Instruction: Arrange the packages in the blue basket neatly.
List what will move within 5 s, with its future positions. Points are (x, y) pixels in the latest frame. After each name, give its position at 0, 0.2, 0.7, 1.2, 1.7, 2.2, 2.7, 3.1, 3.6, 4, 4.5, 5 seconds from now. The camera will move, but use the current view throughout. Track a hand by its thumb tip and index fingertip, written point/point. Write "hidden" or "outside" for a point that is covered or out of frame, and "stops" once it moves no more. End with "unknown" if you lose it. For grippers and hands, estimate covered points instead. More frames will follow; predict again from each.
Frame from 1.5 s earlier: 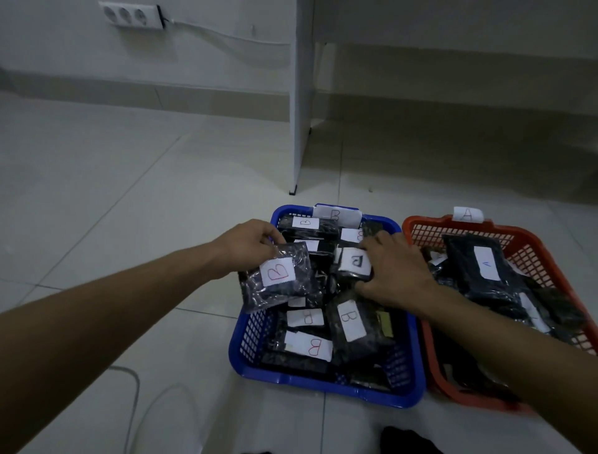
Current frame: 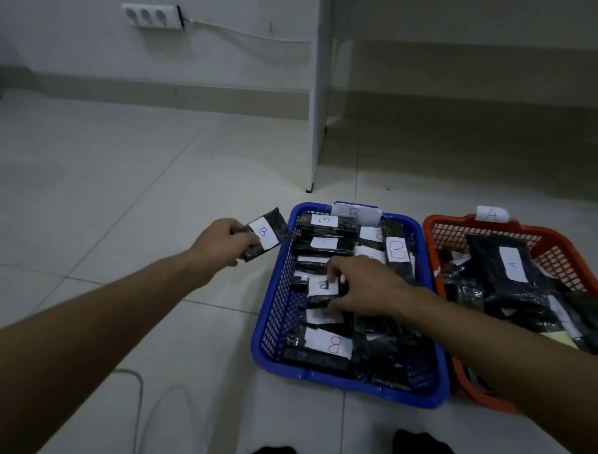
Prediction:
small black package with black B label: (322, 288) (304, 294) (300, 296) (301, 291) (301, 285) (315, 320) (324, 327) (324, 327) (324, 327) (324, 327) (318, 318) (305, 282)
small dark package with blue B label: (263, 234) (272, 253) (280, 262) (280, 259) (279, 255) (276, 250) (281, 259) (277, 257) (276, 257) (275, 258) (279, 261) (269, 255)
small black package with red B label: (323, 316) (323, 316) (323, 316) (313, 301) (307, 309) (307, 309) (307, 309) (310, 297) (309, 299) (308, 298) (301, 299) (301, 299)
left hand: (256, 236)/(253, 236) (262, 256)/(261, 255) (272, 264)/(269, 262) (273, 259)/(269, 258) (272, 256)/(267, 255) (268, 252)/(265, 252) (273, 260)/(268, 260) (268, 259)/(265, 259) (267, 262)/(264, 262) (265, 262)/(262, 261) (269, 263)/(266, 263) (265, 268)/(259, 258)
right hand: (327, 304)/(329, 278) (308, 311)/(310, 288) (330, 314)/(327, 290) (313, 309)/(319, 285) (298, 294)/(302, 275) (311, 297)/(333, 308) (319, 305)/(309, 290) (323, 293)/(321, 279) (324, 302)/(314, 284) (320, 290)/(309, 285) (306, 340)/(306, 306) (314, 271)/(320, 268)

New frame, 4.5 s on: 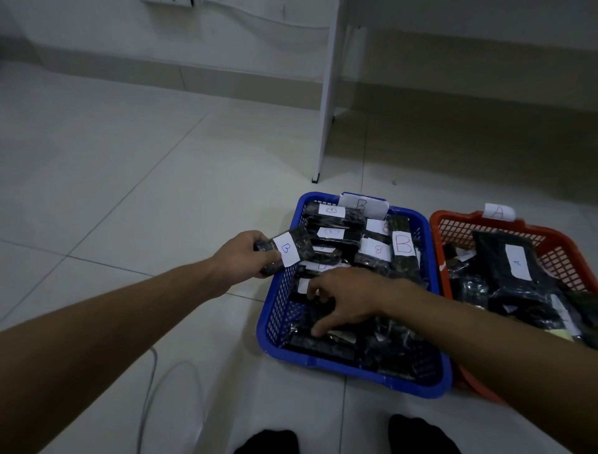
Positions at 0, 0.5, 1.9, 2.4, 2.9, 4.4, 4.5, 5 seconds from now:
wide shiny black package with red B label: (381, 312) (381, 312) (381, 312) (381, 312) hidden (413, 295) (418, 292) (449, 275)
small black package with black B label: (322, 310) (310, 273) hidden hidden hidden hidden hidden hidden
small dark package with blue B label: (286, 251) (276, 245) (283, 245) (304, 263) (312, 274) (338, 287) stops
black package with dark blue B label: hidden hidden (329, 289) (340, 280) (338, 290) hidden hidden hidden
left hand: (276, 253)/(273, 252) (271, 258)/(266, 247) (283, 257)/(273, 242) (307, 272)/(296, 251) (309, 275)/(304, 253) (342, 307)/(356, 257) stops
right hand: (311, 331)/(310, 297) (320, 263)/(325, 260) (327, 275)/(324, 259) (346, 265)/(354, 255) (322, 310)/(343, 259) (370, 281)/(387, 265) (361, 284)/(382, 265) (411, 256)/(421, 235)

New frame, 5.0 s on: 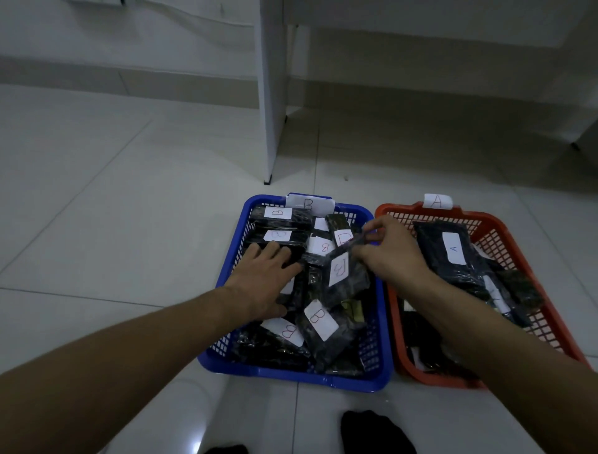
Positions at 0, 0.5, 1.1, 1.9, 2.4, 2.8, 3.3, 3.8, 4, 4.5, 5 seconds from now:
wide shiny black package with red B label: (343, 271) (337, 275) (321, 275) (291, 285) (266, 278) (270, 281) (269, 278) (269, 272) (273, 280) stops
small dark package with blue B label: (288, 287) hidden hidden hidden hidden hidden (252, 266) (251, 264) (251, 265) hidden hidden
large dark package with red B label: (327, 328) (327, 328) (327, 328) (327, 328) (327, 328) (327, 328) (327, 328) (327, 328) (320, 322) (333, 270) (279, 265)
small package with yellow B label: (353, 311) (353, 311) (353, 311) (353, 311) (353, 311) (353, 311) (353, 311) (353, 311) (353, 311) (353, 311) (339, 307)
left hand: (291, 305)/(305, 255) (282, 309)/(310, 269) (275, 299)/(279, 252) (254, 250)/(251, 243) (257, 287)/(264, 249) (266, 300)/(278, 267) (256, 293)/(261, 256) (258, 282)/(262, 251) (263, 280)/(264, 247) (307, 274)/(296, 257) (279, 257)/(276, 242)
right hand: (351, 249)/(360, 227) (351, 258)/(358, 242) (345, 266)/(345, 244) (322, 275)/(314, 261) (287, 260)/(299, 248) (286, 261)/(306, 251) (267, 312)/(280, 262) (280, 293)/(306, 254) (304, 325)/(327, 278) (337, 262)/(339, 266) (338, 325)/(327, 282)

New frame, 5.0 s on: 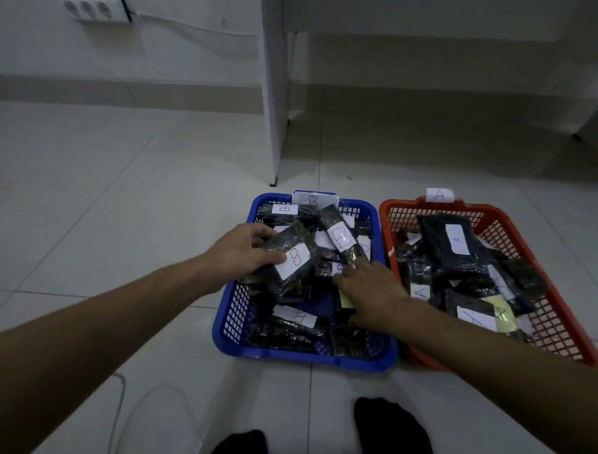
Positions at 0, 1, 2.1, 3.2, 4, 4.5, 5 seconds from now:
large dark package with red B label: (289, 257) (241, 245) (259, 240) (244, 222) (263, 235) (347, 292) (373, 275)
small package with yellow B label: (347, 300) (254, 327) stops
short olive package with red B label: hidden hidden hidden (304, 244) (293, 252) stops
left hand: (288, 253)/(284, 239) (235, 226)/(226, 220) (244, 222)/(236, 220) (226, 216)/(221, 214) (254, 234)/(245, 228) (324, 288)/(322, 287) (313, 319)/(343, 307)
right hand: (346, 317)/(335, 277) (270, 334)/(270, 325) (269, 282)/(282, 253) (301, 251)/(300, 237) (291, 255)/(299, 215) (359, 329)/(338, 248) (370, 309)/(370, 240)

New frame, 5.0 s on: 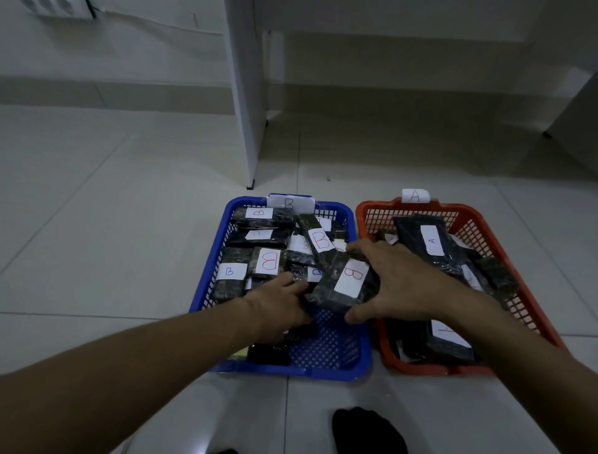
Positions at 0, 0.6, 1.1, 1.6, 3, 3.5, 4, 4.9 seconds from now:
large dark package with red B label: (345, 282) (320, 271) (302, 326) (302, 325) (298, 317) (296, 314) hidden hidden
small package with yellow B label: (240, 353) (240, 353) (240, 353) (240, 353) (240, 353) (240, 353) (240, 353) (206, 330)
left hand: (290, 327)/(320, 313) (267, 327)/(299, 295) (268, 324)/(289, 284) (277, 330)/(300, 299) (268, 330)/(288, 300) (271, 326)/(293, 297) (215, 274)/(214, 240) (211, 286)/(207, 254)
right hand: (344, 317)/(344, 244) (329, 261)/(348, 270) (282, 335)/(316, 295) (312, 344)/(311, 309) (296, 337)/(300, 290) (312, 325)/(306, 302) (274, 343)/(283, 312) (240, 337)/(222, 298)

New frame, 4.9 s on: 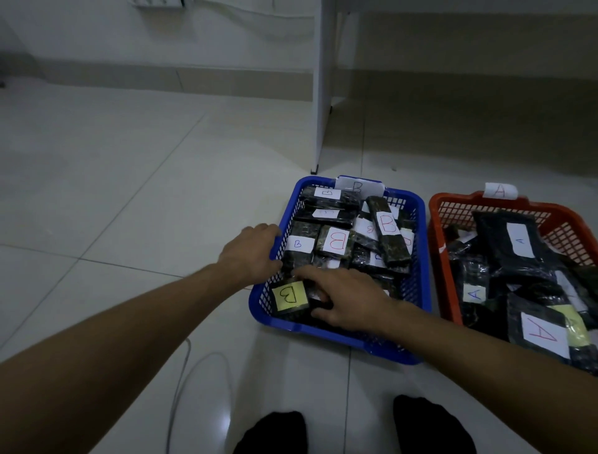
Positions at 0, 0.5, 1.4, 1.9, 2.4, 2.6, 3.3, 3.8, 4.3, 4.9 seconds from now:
small package with yellow B label: (290, 298) (308, 293) (369, 273) stops
long olive package with red B label: (388, 227) (388, 227) (388, 227) (385, 216) (341, 293) (337, 298) (258, 251) (265, 247) (282, 216) (331, 217)
long thin black package: hidden hidden (308, 319) (308, 319) (306, 316) (306, 315) (303, 312) (301, 312) (324, 288) (409, 247)
left hand: (282, 261)/(279, 230) (294, 236)/(302, 224) (333, 259)/(345, 229) (331, 255)/(335, 225) (311, 248)/(309, 246) (314, 282)/(314, 274) (253, 235)/(248, 218) (258, 223)/(255, 210) (261, 199)/(254, 191) (309, 211)/(308, 205)
right hand: (307, 311)/(293, 273) (309, 314)/(310, 283) (369, 258)/(376, 245) (395, 227)/(403, 222) (368, 285)/(362, 280) (363, 286)/(356, 283) (324, 317)/(300, 299) (312, 303)/(275, 291) (345, 287)/(351, 274) (411, 254)/(413, 245)

